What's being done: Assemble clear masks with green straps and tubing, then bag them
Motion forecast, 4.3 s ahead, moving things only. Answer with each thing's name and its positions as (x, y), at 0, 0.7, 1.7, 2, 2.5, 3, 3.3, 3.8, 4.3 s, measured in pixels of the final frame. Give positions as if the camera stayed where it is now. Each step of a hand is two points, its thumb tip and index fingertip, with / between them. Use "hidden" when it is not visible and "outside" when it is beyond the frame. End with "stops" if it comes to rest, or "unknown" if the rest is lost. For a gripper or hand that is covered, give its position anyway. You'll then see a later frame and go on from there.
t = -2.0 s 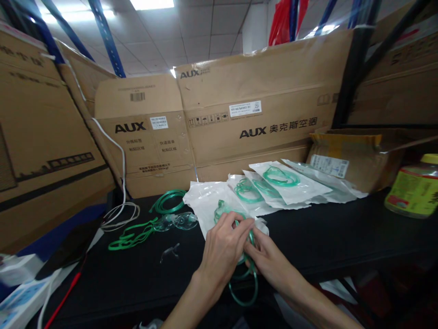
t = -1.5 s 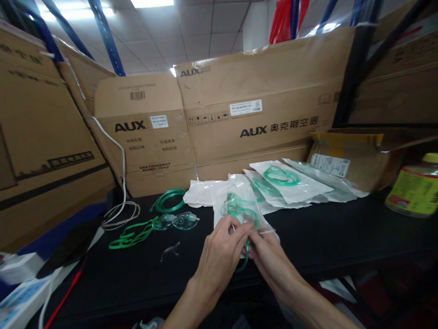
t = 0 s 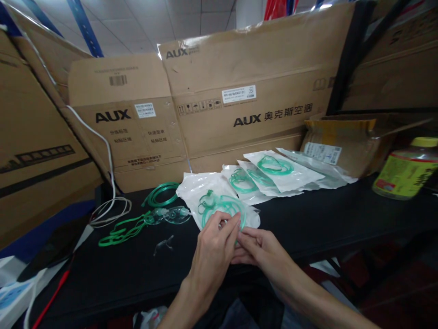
white and clear plastic pouch: (216, 203) (221, 201) (225, 217) (224, 215) (221, 210) (226, 194) (219, 202) (221, 205) (224, 204)
coiled green tubing with mask: (222, 212) (225, 208) (224, 222) (222, 220) (224, 217) (226, 197) (219, 203) (220, 206) (223, 205)
left hand: (237, 226)/(244, 216) (236, 227)/(244, 218) (232, 247)/(240, 242) (232, 249)/(241, 243) (214, 252)/(188, 216) (215, 218)/(214, 219) (205, 216)/(204, 235) (211, 220)/(210, 249) (218, 227)/(218, 255)
right hand: (232, 232)/(225, 239) (236, 227)/(232, 229) (264, 209)/(263, 223) (236, 214)/(234, 225) (241, 213)/(233, 202) (240, 208)/(231, 199) (233, 216)/(225, 213) (226, 231)/(224, 227) (226, 232)/(222, 228)

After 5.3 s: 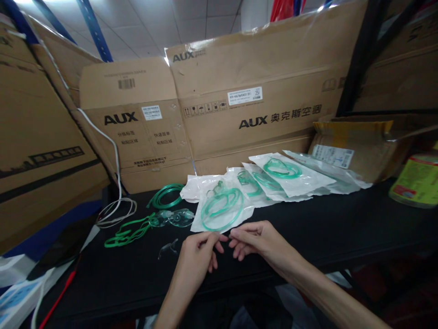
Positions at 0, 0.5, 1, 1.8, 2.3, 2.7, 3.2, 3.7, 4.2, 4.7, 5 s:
white and clear plastic pouch: (222, 207) (226, 209) (229, 207) (239, 198) (314, 140) (326, 154) (313, 154) (326, 152) stops
coiled green tubing with mask: (222, 207) (226, 209) (228, 206) (236, 196) (325, 137) (335, 154) (318, 153) hidden hidden hidden hidden
clear strapless oxygen mask: (181, 218) (181, 218) (181, 218) (181, 218) (181, 218) (181, 218) (181, 218) (181, 218) (193, 222) (225, 239) (221, 243)
metal nose clip: (172, 246) (172, 246) (172, 246) (172, 246) (172, 246) (172, 246) (172, 246) (185, 242) (197, 239) (210, 235) (205, 241)
left hand: (220, 232)/(223, 249) (220, 235)/(225, 252) (223, 235)/(229, 254) (218, 206)/(223, 220) (241, 226)/(243, 228) (241, 229)/(245, 240) (243, 235)/(248, 247) (195, 250)/(202, 247) (171, 249)/(176, 248) (207, 241)/(212, 239) (208, 245)/(209, 236)
right hand: (229, 233)/(229, 243) (223, 234)/(225, 236) (224, 219)/(224, 218) (239, 208)/(241, 195) (313, 152)/(310, 150) (323, 162)/(311, 171) (311, 161)/(314, 157) (214, 209)/(209, 200) (193, 232)/(186, 219) (222, 247)/(217, 238) (216, 249)/(209, 239)

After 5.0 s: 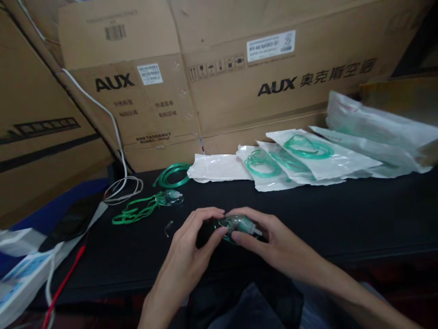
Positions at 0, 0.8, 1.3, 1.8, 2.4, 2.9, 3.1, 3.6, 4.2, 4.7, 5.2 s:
clear strapless oxygen mask: (236, 228) (236, 228) (236, 230) (235, 230) (237, 231) (236, 226) (236, 232) (244, 238) (238, 228) (239, 229) (239, 233)
metal nose clip: (216, 225) (212, 224) (216, 228) (215, 227) (220, 236) (217, 226) (218, 234) (222, 227) (218, 221) (224, 226) (225, 230)
left hand: (220, 230)/(221, 219) (214, 228)/(214, 215) (216, 231)/(217, 221) (217, 231)/(218, 221) (216, 230)/(218, 224) (216, 224)/(214, 237) (219, 230)/(220, 245) (226, 232)/(227, 251) (220, 228)/(224, 238) (226, 228)/(231, 240) (222, 232)/(229, 241)
right hand: (231, 236)/(221, 224) (231, 235)/(225, 222) (232, 234)/(226, 226) (234, 236)/(226, 225) (237, 243)/(227, 229) (233, 238)/(228, 224) (228, 248)/(226, 232) (229, 244)/(228, 239) (237, 225)/(223, 217) (236, 227)/(234, 216) (237, 227)/(228, 233)

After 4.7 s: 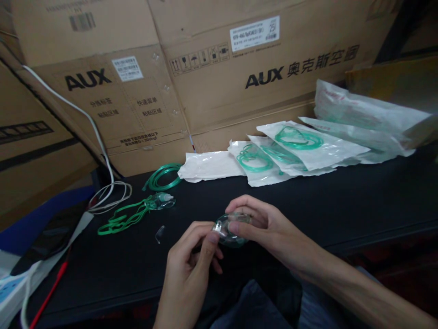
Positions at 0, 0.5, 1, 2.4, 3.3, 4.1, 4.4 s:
clear strapless oxygen mask: (232, 229) (233, 234) (233, 239) (231, 244) (234, 248) (236, 242) (235, 241)
metal nose clip: (218, 228) (219, 231) (222, 237) (221, 244) (225, 248) (224, 242) (225, 244)
left hand: (218, 230)/(226, 241) (215, 234)/(224, 242) (216, 240)/(221, 255) (216, 251)/(220, 267) (221, 250)/(220, 270) (215, 244)/(219, 261) (217, 248)/(224, 256)
right hand: (228, 228)/(227, 216) (229, 229)/(221, 235) (223, 236)/(218, 239) (223, 241)/(216, 240) (225, 244)/(219, 245) (225, 232)/(220, 239) (225, 232)/(221, 239)

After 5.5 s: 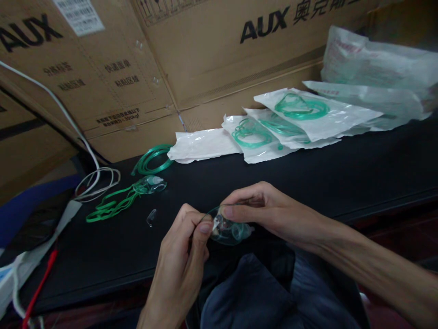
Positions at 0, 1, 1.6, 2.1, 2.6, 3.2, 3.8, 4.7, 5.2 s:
clear strapless oxygen mask: (230, 226) (230, 226) (229, 218) (215, 213) (207, 228) (213, 232) (215, 231) (210, 219) (211, 223)
metal nose clip: (217, 225) (219, 225) (220, 214) (207, 215) (208, 233) (211, 228) (211, 229) (211, 223) (210, 225)
left hand: (205, 219)/(208, 245) (208, 224)/(211, 248) (212, 222)/(218, 238) (182, 209)/(194, 213) (195, 221)/(199, 222) (197, 223)/(203, 224) (199, 223)/(205, 225) (205, 229)/(216, 228) (208, 236)/(219, 232)
right hand: (218, 215)/(210, 219) (218, 225)/(212, 224) (219, 205)/(218, 216) (215, 219)/(205, 197) (211, 224)/(196, 212) (214, 257)/(200, 222) (212, 260)/(201, 222) (207, 242)/(196, 214) (209, 240)/(197, 221)

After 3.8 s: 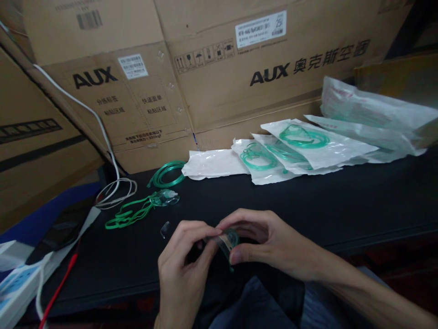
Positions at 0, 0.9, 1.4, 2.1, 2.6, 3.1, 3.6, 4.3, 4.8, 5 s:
clear strapless oxygen mask: (228, 245) (224, 234) (225, 237) (226, 257) (234, 262) (221, 230) (217, 226) (222, 243) (206, 235) (206, 236)
metal nose clip: (225, 242) (225, 237) (223, 239) (232, 246) (229, 244) (226, 241) (225, 238) (224, 234) (208, 222) (209, 224)
left hand: (212, 237)/(219, 238) (218, 242)/(229, 242) (221, 249)/(232, 246) (223, 243)/(228, 233) (226, 242)/(235, 240) (215, 252)/(217, 247) (224, 246)/(233, 240) (216, 236)/(220, 237) (199, 233)/(204, 230) (199, 234)/(203, 229)
right hand: (227, 269)/(217, 235) (221, 254)/(213, 228) (223, 253)/(214, 234) (231, 266)/(218, 244) (226, 262)/(220, 260) (229, 245)/(221, 224) (228, 243)/(217, 226) (224, 251)/(216, 225) (219, 240)/(199, 223) (219, 240)/(199, 228)

